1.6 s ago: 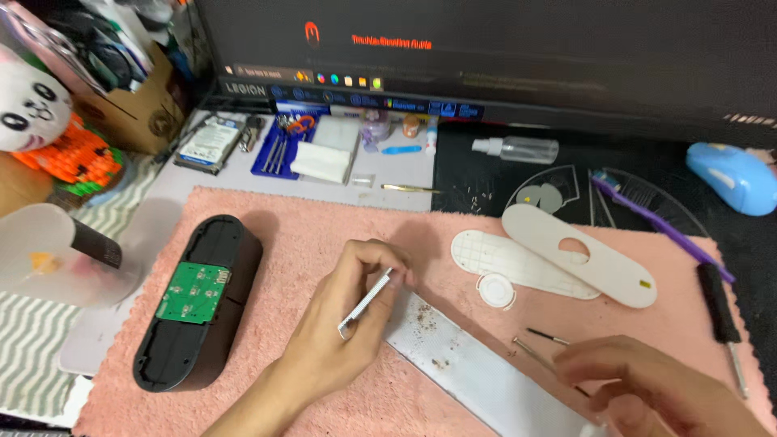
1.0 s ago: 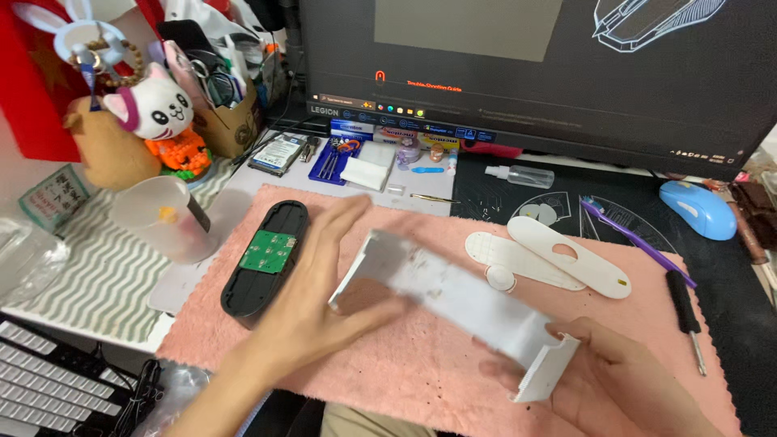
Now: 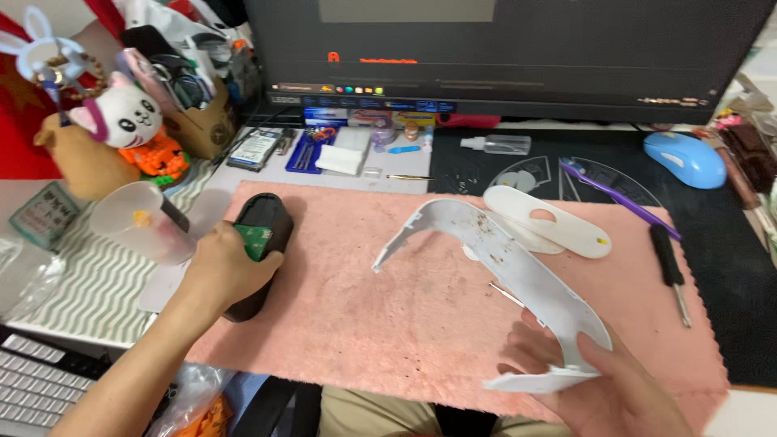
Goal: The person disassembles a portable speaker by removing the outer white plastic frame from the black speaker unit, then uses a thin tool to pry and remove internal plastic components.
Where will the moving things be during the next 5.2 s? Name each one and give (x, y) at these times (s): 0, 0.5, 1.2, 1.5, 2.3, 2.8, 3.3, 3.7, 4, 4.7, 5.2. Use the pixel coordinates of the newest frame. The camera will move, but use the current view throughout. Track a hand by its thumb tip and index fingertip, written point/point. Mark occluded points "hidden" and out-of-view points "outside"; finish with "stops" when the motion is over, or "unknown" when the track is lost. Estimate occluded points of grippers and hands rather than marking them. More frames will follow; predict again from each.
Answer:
white plastic speaker frame: (516, 269) (506, 296) (475, 280) (456, 284) (457, 261) (452, 278) (452, 265) (445, 256) (438, 249) (424, 255) (422, 249)
black speaker unit with green circuit board: (255, 252) (263, 227) (371, 335) (386, 332) (409, 343) (420, 350) (420, 302) (417, 284) stops
left hand: (277, 256)/(234, 240) (256, 256)/(236, 196) (358, 381)/(381, 362) (371, 378)/(400, 354) (369, 356)/(405, 342) (383, 352)/(409, 322) (408, 320)/(417, 281) (413, 306)/(420, 264) (409, 307)/(411, 215) (363, 287)/(387, 248) (374, 292)/(385, 263)
right hand: (579, 333)/(525, 310) (543, 424)/(609, 395) (515, 432)/(572, 341) (504, 436)/(536, 346) (516, 373)/(517, 297) (513, 393)/(491, 309) (493, 333)/(473, 259) (481, 301)/(464, 251) (488, 299)/(474, 265) (498, 276)/(478, 286) (438, 338)/(436, 248)

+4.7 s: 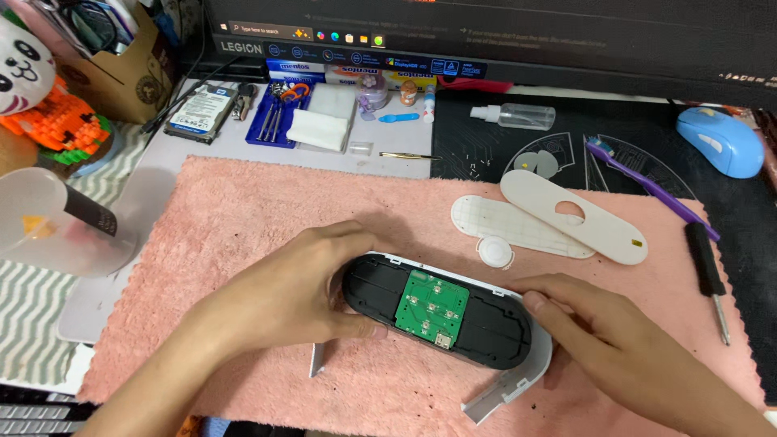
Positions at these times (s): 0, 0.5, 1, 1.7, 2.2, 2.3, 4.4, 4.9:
white plastic speaker frame: (439, 274) (437, 268) (445, 272) (443, 297) (444, 314) (446, 312) (471, 389) (443, 380)
black speaker unit with green circuit board: (435, 312) (437, 312) (448, 314) (443, 346) (446, 360) (450, 358) (533, 389) (501, 380)
left hand: (365, 326)/(395, 272) (378, 328)/(391, 289) (372, 350)/(385, 289) (370, 368)/(422, 309) (358, 402)/(389, 353) (363, 401)/(367, 359) (446, 334)/(463, 260) (420, 302)/(378, 381)
right hand: (531, 300)/(500, 306) (460, 383)/(450, 260) (490, 364)/(462, 281) (492, 357)/(444, 282) (504, 368)/(460, 300) (518, 407)/(455, 299) unknown

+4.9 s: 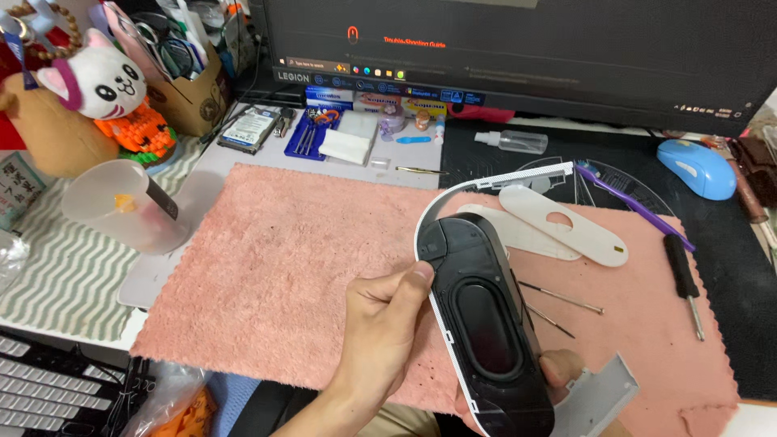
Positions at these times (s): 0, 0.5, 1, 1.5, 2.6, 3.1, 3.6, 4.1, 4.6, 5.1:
white plastic speaker frame: (442, 325) (465, 288) (446, 285) (455, 312) (440, 322) (441, 329) (447, 318) (468, 326) stops
black speaker unit with green circuit board: (488, 325) (509, 295) (487, 290) (469, 305) (461, 312) (461, 320) (456, 302) (472, 302) stops
left hand: (426, 266)/(390, 323) (503, 348)/(472, 225) (523, 366)/(515, 266) (421, 327)/(415, 204) (441, 344)/(430, 237) (446, 355)/(425, 290) (436, 334)/(411, 268) (463, 345)/(427, 276) (471, 348)/(431, 274) (467, 344)/(427, 269)

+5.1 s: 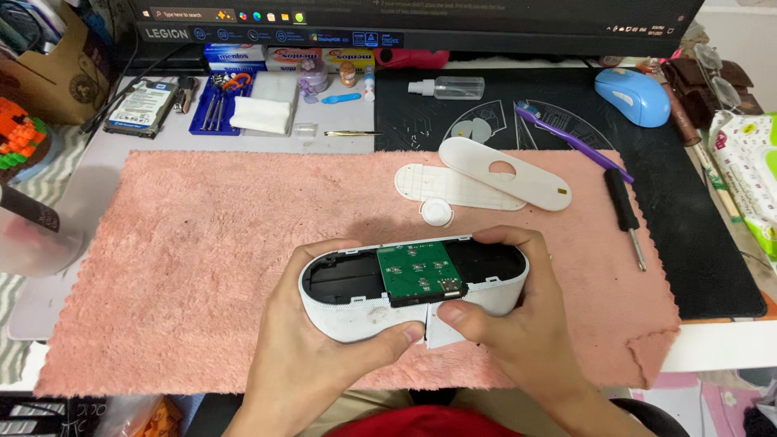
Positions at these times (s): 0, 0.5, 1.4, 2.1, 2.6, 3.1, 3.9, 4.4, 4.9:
white plastic speaker frame: (413, 310) (413, 287) (403, 237) (408, 277) (407, 282) (368, 267) (354, 265) stops
black speaker unit with green circuit board: (415, 277) (414, 257) (404, 265) (409, 286) (406, 291) (366, 271) (354, 271) stops
thin metal precision screwdriver: hidden hidden hidden hidden hidden (493, 259) (410, 237) (449, 197) (418, 237)
left hand: (413, 329)/(361, 251) (421, 303)/(343, 236) (387, 262)/(377, 194) (390, 266)/(412, 220) (379, 267)/(400, 250) (335, 254)/(360, 228) (330, 256)/(353, 227) stops
right hand: (447, 307)/(482, 244) (445, 280)/(477, 233) (427, 228)/(428, 207) (442, 241)/(405, 234) (432, 252)/(408, 252) (484, 238)/(482, 238) (440, 244)/(404, 224) (446, 217)/(440, 185) (399, 245)/(399, 239)

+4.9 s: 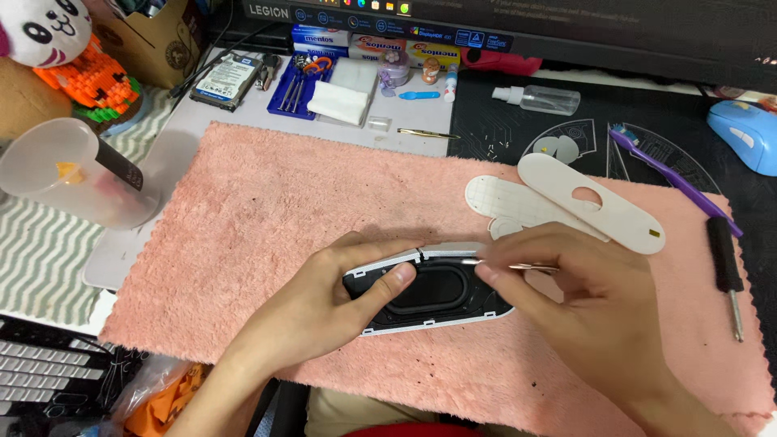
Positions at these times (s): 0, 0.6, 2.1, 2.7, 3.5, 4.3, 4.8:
white plastic speaker frame: (431, 282) (433, 281) (437, 286) (440, 294) (431, 290) (431, 293) (443, 292)
black speaker unit with green circuit board: (430, 290) (433, 292) (437, 297) (440, 303) (428, 299) (428, 301) (443, 308)
thin metal precision screwdriver: (510, 265) (484, 264) (516, 274) (470, 266) (459, 260) (464, 258) (578, 293)
left hand: (411, 273)/(437, 245) (415, 274)/(440, 244) (419, 283)/(443, 251) (426, 288)/(445, 237) (418, 279)/(438, 251) (419, 282)/(434, 255) (418, 300)/(435, 264)
right hand: (485, 268)/(487, 263) (472, 266)/(461, 261) (519, 278)/(504, 258) (478, 266)/(465, 267) (452, 257)/(456, 268) (453, 256)/(455, 267) (575, 295)/(562, 286)

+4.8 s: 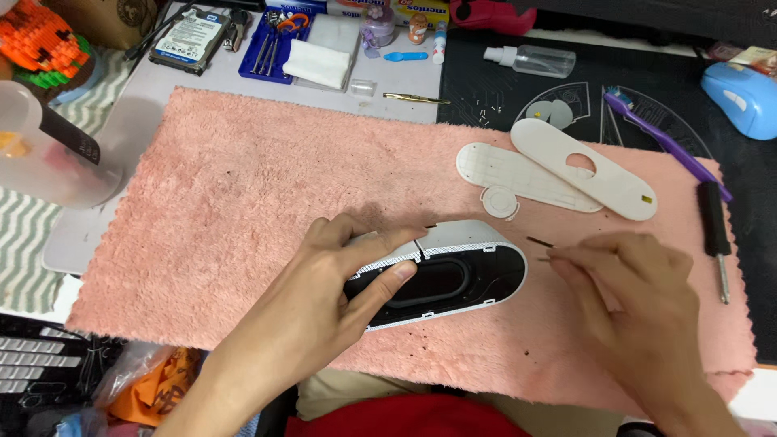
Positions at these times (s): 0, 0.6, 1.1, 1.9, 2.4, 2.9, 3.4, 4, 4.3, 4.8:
white plastic speaker frame: (435, 265) (433, 284) (424, 310) (421, 312) (429, 313) (428, 310) (426, 310) (427, 306) (420, 303) (425, 336)
black speaker unit with green circuit board: (435, 282) (433, 306) (419, 298) (429, 295) (436, 296) (433, 293) (433, 294) (414, 303) (414, 299) (423, 312)
thin metal precision screwdriver: (571, 262) (580, 280) (587, 295) stops
left hand: (407, 274)/(425, 235) (414, 317)/(439, 257) (416, 350)/(433, 277) (430, 334)/(424, 271) (440, 338)/(427, 272) (439, 334)/(425, 273) (437, 337)/(427, 270) (383, 339)/(393, 258) (382, 319)/(341, 222) (411, 359)/(341, 232)
right hand: (567, 263)/(554, 255) (459, 288)/(442, 274) (434, 321)/(412, 267) (444, 324)/(421, 254) (446, 327)/(422, 256) (449, 326)/(423, 257) (446, 325)/(416, 258) (439, 325)/(441, 263) (445, 320)/(439, 266) (443, 355)/(455, 292)

